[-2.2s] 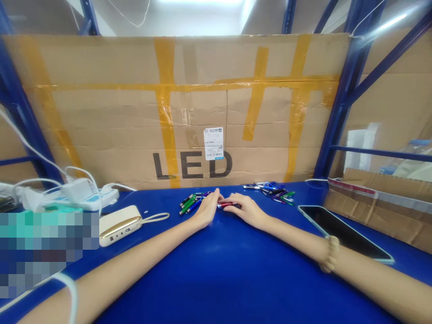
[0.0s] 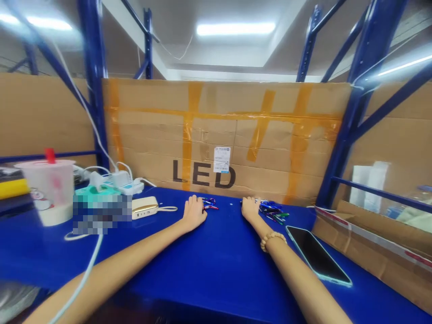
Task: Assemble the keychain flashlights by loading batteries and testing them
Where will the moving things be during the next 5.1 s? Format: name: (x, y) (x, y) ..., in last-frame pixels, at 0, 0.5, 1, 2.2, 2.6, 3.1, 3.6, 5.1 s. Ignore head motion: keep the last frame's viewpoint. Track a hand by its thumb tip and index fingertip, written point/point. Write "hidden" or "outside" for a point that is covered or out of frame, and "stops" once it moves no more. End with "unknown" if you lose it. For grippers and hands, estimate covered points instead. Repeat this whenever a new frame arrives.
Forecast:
dark keychain flashlight: hidden (222, 212) (219, 204) (218, 204) (220, 204) (222, 207) (221, 204) (222, 210)
left hand: (203, 211)/(204, 209) (219, 205)/(219, 207) (205, 197)/(209, 200) (197, 195)/(210, 199) (202, 194)/(214, 198) (204, 193)/(220, 198) (199, 192)/(214, 195) (198, 193)/(213, 196)
right hand: (245, 204)/(241, 203) (219, 214)/(220, 214) (224, 203)/(219, 209) (218, 204)/(219, 214) (218, 205)/(216, 208) (216, 206)/(213, 207) (217, 204)/(215, 206) (213, 210)/(214, 212)

